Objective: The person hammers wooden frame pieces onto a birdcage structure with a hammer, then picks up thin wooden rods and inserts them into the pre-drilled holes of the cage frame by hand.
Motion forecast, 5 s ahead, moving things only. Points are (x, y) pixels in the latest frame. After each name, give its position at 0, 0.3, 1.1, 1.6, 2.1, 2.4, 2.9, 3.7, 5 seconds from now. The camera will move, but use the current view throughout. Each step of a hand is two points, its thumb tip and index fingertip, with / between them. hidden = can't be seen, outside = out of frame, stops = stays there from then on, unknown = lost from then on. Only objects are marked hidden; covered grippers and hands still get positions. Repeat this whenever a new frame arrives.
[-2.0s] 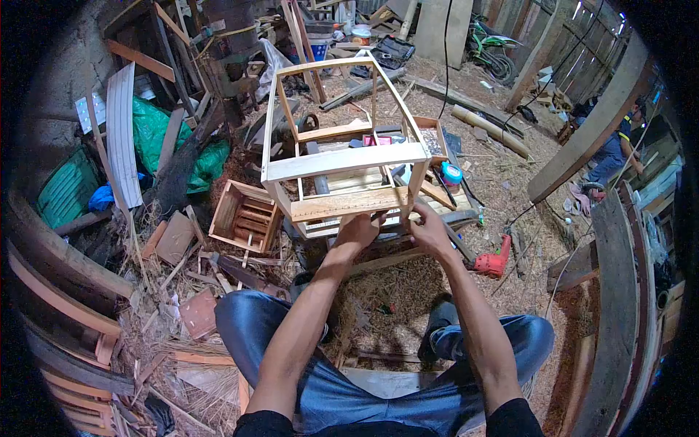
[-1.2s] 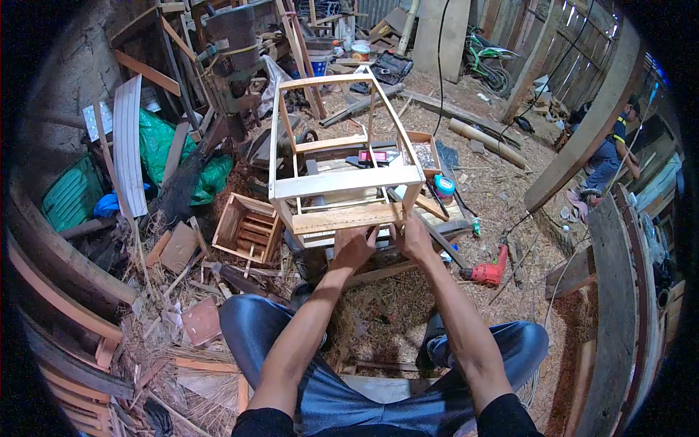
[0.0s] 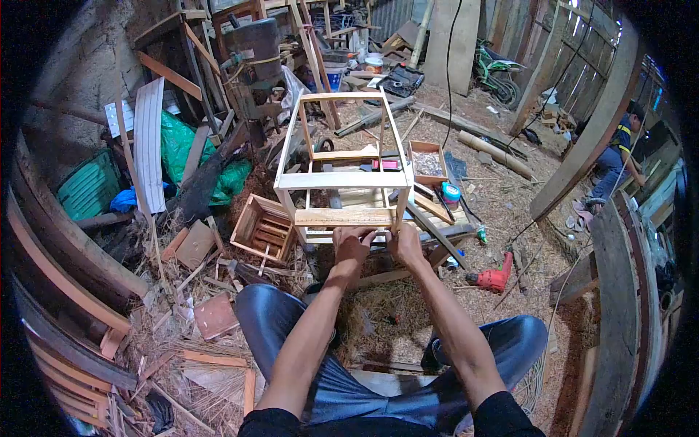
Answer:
hammer with wooden handle: (435, 233) (423, 225) (442, 252) (391, 286) (395, 279) (388, 278) (388, 276) (395, 275) (429, 265)
right hand: (388, 233)/(390, 227) (438, 235)/(443, 218) (467, 281)/(465, 279) (414, 308)/(413, 295) (407, 309)/(416, 286) (393, 307)/(404, 289) (394, 305)/(402, 287) (399, 307)/(409, 290) (424, 291)/(437, 273)

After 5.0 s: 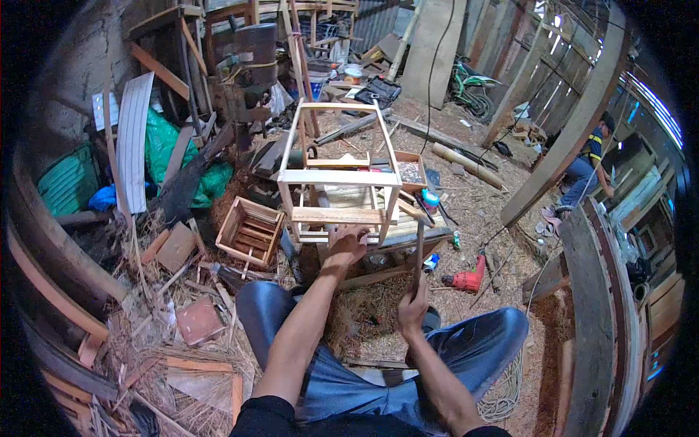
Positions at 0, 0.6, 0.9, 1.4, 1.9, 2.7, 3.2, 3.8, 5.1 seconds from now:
wooden birdcage frame: (339, 173) (339, 171) (336, 172) (333, 175) (335, 171) (339, 172) (344, 170) (358, 172) (351, 179)
hammer with wooden handle: (418, 260) (402, 212) (427, 221) stops
left hand: (366, 235)/(366, 227) (370, 232)/(371, 225) (368, 232)/(368, 226) (370, 232)/(369, 226) (370, 230)/(369, 225) (371, 229)/(371, 223) (304, 249)/(289, 232) (341, 226)/(336, 207) (360, 260)/(351, 238)
right hand: (412, 285)/(423, 268) (407, 225)/(410, 213) (421, 183)/(419, 180) (418, 173)/(418, 173) (418, 169)/(416, 165) (410, 178)/(407, 179) (414, 171)/(410, 176) (407, 247)/(409, 247) (383, 260)/(378, 242)

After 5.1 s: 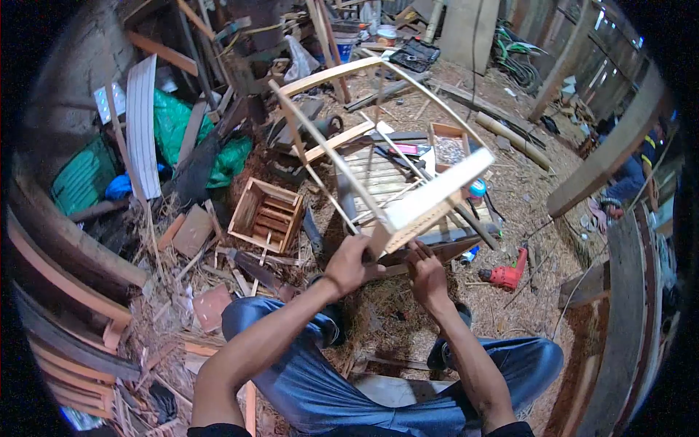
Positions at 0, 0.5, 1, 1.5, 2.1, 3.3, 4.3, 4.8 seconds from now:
left hand: (384, 269)/(375, 239) (379, 255)/(371, 245) (377, 246)/(373, 239) (379, 251)/(373, 244) (376, 250)/(371, 242) (375, 249)/(372, 242) (380, 257)/(372, 241) (376, 256)/(367, 239)
right hand: (412, 266)/(408, 244) (412, 265)/(411, 234) (412, 266)/(410, 244) (413, 259)/(409, 238) (438, 226)/(433, 216) (420, 243)/(419, 232) (395, 245)/(391, 240) (390, 245)/(387, 243)

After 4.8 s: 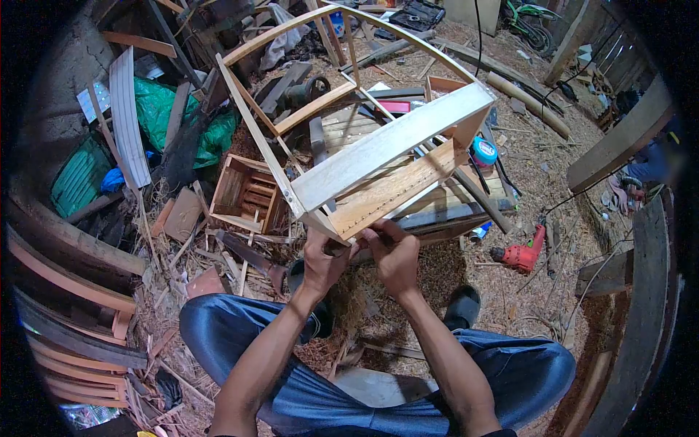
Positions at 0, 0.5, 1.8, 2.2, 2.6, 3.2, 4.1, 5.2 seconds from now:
wooden birdcage frame: (355, 126) (353, 125) (349, 120) (345, 114) (351, 123) (351, 116) (350, 117) (355, 121)
hammer with wooden handle: (476, 194) (476, 194) (476, 194) (476, 194) (476, 194) (476, 194) (466, 182) (521, 186)
left hand: (355, 240)/(342, 220) (354, 242)/(346, 223) (352, 240)/(350, 236) (351, 243)/(342, 227) (353, 244)/(347, 218) (347, 243)/(348, 220) (351, 247)/(342, 230) (351, 245)/(338, 229)
right hand: (367, 228)/(364, 226) (363, 235)/(359, 224) (367, 250)/(367, 242) (377, 245)/(363, 226) (364, 230)/(358, 218) (362, 236)/(359, 219) (490, 197)/(509, 171) (509, 241)/(511, 233)

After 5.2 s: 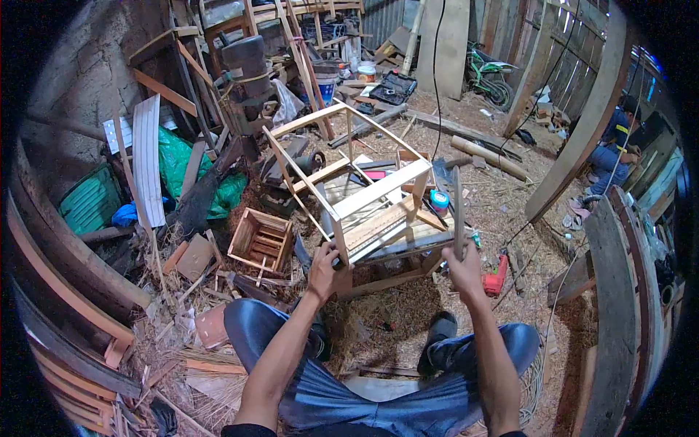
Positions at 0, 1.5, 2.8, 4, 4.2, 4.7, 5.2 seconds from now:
hammer with wooden handle: (458, 213) (366, 281) (365, 279) (436, 253) (447, 219) (421, 220) (428, 250)
left hand: (350, 263)/(342, 253) (351, 264)/(346, 250) (351, 264)/(348, 249) (352, 263)/(346, 250) (352, 263)/(348, 245) (351, 265)/(344, 246) (350, 240)/(343, 223)
right hand: (449, 243)/(453, 241) (383, 311)/(385, 289) (378, 312)/(385, 285) (425, 276)/(439, 262) (441, 239)/(449, 231) (423, 234)/(431, 218) (386, 249)/(390, 250)

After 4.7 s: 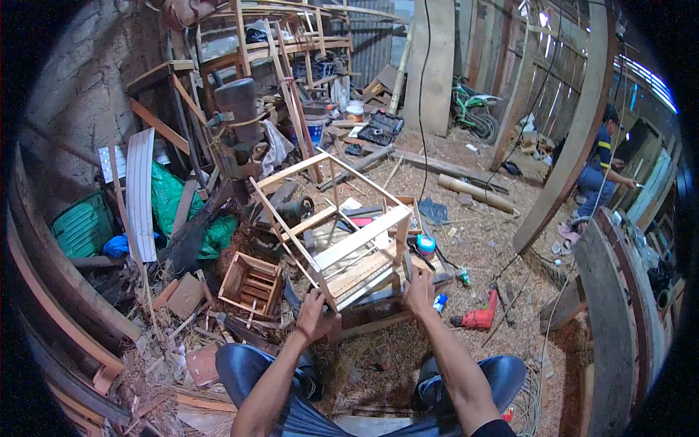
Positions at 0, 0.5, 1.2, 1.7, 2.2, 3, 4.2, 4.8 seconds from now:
wooden birdcage frame: (333, 229) (336, 224) (284, 223) (299, 253) (305, 240) (343, 207) (344, 202) (328, 228)
hammer with wooden handle: (407, 265) (414, 295) stops
left hand: (339, 311)/(331, 293) (337, 290)/(330, 273) (381, 175)/(355, 161) (422, 194)/(408, 180) (427, 210)/(423, 220) (324, 222)/(311, 215) (321, 248)/(310, 236) (279, 249)/(280, 250)
right hand: (409, 279)/(417, 263) (373, 295)/(378, 295) (407, 263)/(391, 247) (402, 249)/(394, 246) (399, 267)/(388, 260) (393, 236)/(391, 233) (413, 234)/(411, 231) (361, 277)/(366, 278)

